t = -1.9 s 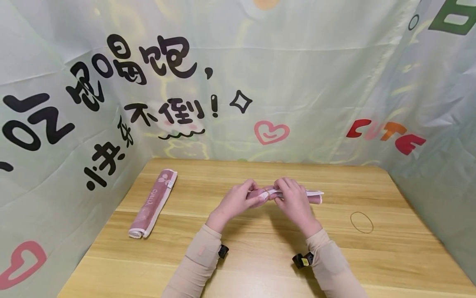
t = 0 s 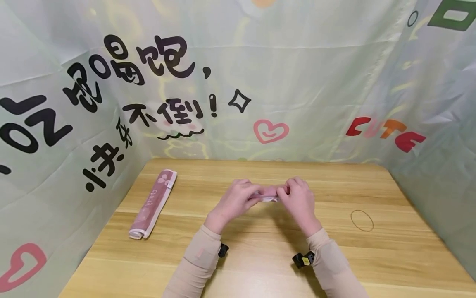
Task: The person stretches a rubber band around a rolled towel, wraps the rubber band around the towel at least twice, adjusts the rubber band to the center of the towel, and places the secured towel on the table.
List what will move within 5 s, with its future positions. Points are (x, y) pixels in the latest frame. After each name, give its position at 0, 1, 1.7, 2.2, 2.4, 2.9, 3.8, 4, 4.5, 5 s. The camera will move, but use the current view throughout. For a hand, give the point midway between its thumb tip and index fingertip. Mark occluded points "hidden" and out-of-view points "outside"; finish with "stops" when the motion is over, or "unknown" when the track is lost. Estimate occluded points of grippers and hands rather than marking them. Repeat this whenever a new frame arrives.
left hand: (268, 198) (260, 189) (265, 189) (264, 187) (263, 188) (264, 189) (260, 192) (260, 194) stops
right hand: (288, 193) (274, 192) (280, 189) (271, 190) (269, 192) (273, 201) (266, 201) (266, 203) (270, 205) (278, 202)

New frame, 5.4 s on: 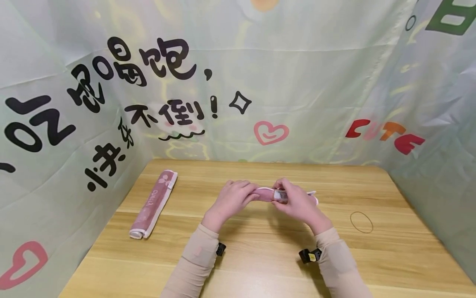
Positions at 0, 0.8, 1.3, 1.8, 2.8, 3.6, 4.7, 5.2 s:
rolled pink towel with white trim: (270, 195) (272, 193) (273, 192) (273, 191) (269, 182) (266, 173) stops
thin brown rubber band: (274, 195) (272, 194) (273, 192) (274, 191) (270, 182) (266, 173) stops
left hand: (263, 193) (265, 197) (267, 195) (263, 193) (259, 182) (257, 171) stops
right hand: (278, 196) (285, 195) (285, 193) (286, 189) (289, 184) (282, 175) stops

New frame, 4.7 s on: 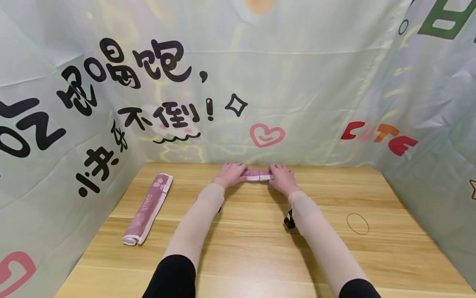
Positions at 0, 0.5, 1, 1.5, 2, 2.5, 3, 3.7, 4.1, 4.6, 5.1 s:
left hand: (251, 174) (252, 174) (251, 173) (248, 173) (240, 177) (228, 183) (215, 182) (179, 176) (167, 178) (162, 182) (162, 186)
right hand: (275, 177) (275, 178) (273, 178) (278, 178) (284, 185) (293, 194) (308, 198) (334, 198) (349, 197) (358, 205) (363, 211)

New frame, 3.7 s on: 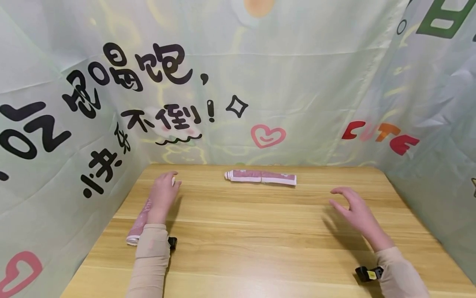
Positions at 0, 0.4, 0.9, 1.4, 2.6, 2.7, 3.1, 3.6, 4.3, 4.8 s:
rolled pink towel with white trim: (146, 211) (146, 211) (151, 210) (151, 208) (154, 197) (155, 196) (162, 191) (173, 187) (189, 186) (198, 183)
thin brown rubber band: (360, 223) (360, 223) (360, 223) (360, 223) (360, 224) (360, 224) (359, 224) (359, 224) (356, 219) (354, 207)
left hand: (181, 177) (169, 179) (164, 182) (165, 187) (174, 175) (175, 174) (181, 172) (192, 171) (209, 174) (218, 172)
right hand: (335, 198) (350, 197) (359, 204) (364, 210) (370, 219) (370, 220) (371, 221) (371, 219) (364, 208) (362, 199)

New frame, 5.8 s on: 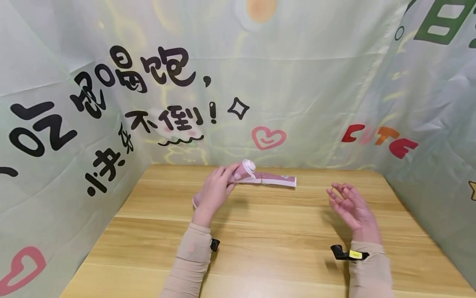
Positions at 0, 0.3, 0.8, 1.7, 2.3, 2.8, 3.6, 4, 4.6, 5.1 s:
rolled pink towel with white trim: (224, 183) (229, 184) (235, 185) (252, 192) (258, 199) (257, 199) (259, 196) (257, 194) (251, 192) (251, 190)
thin brown rubber band: (337, 195) (327, 193) (304, 188) (286, 184) (285, 186) (279, 191) (274, 190) (269, 190) (266, 192) (264, 193)
left hand: (242, 174) (247, 175) (253, 175) (272, 183) (280, 191) (282, 195) (280, 188) (276, 185) (268, 180) (266, 179)
right hand: (349, 191) (337, 188) (312, 181) (293, 178) (288, 184) (280, 192) (283, 190) (279, 189) (273, 201) (276, 199)

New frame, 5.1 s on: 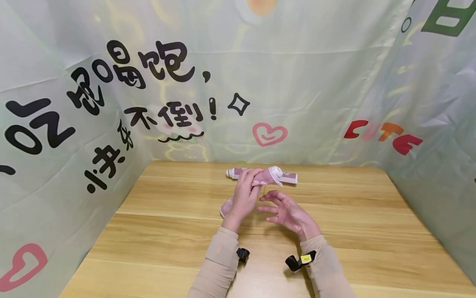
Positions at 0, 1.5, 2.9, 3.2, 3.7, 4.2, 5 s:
rolled pink towel with white trim: (251, 188) (250, 186) (256, 193) (256, 193) (256, 193) (258, 193) (269, 189)
thin brown rubber band: (264, 190) (267, 187) (275, 187) (274, 187) (270, 184) hidden hidden
left hand: (267, 176) (265, 174) (276, 187) (275, 186) (272, 183) (266, 176) (260, 171)
right hand: (277, 197) (283, 183) (278, 190) (278, 190) (281, 188) (280, 189) (274, 192)

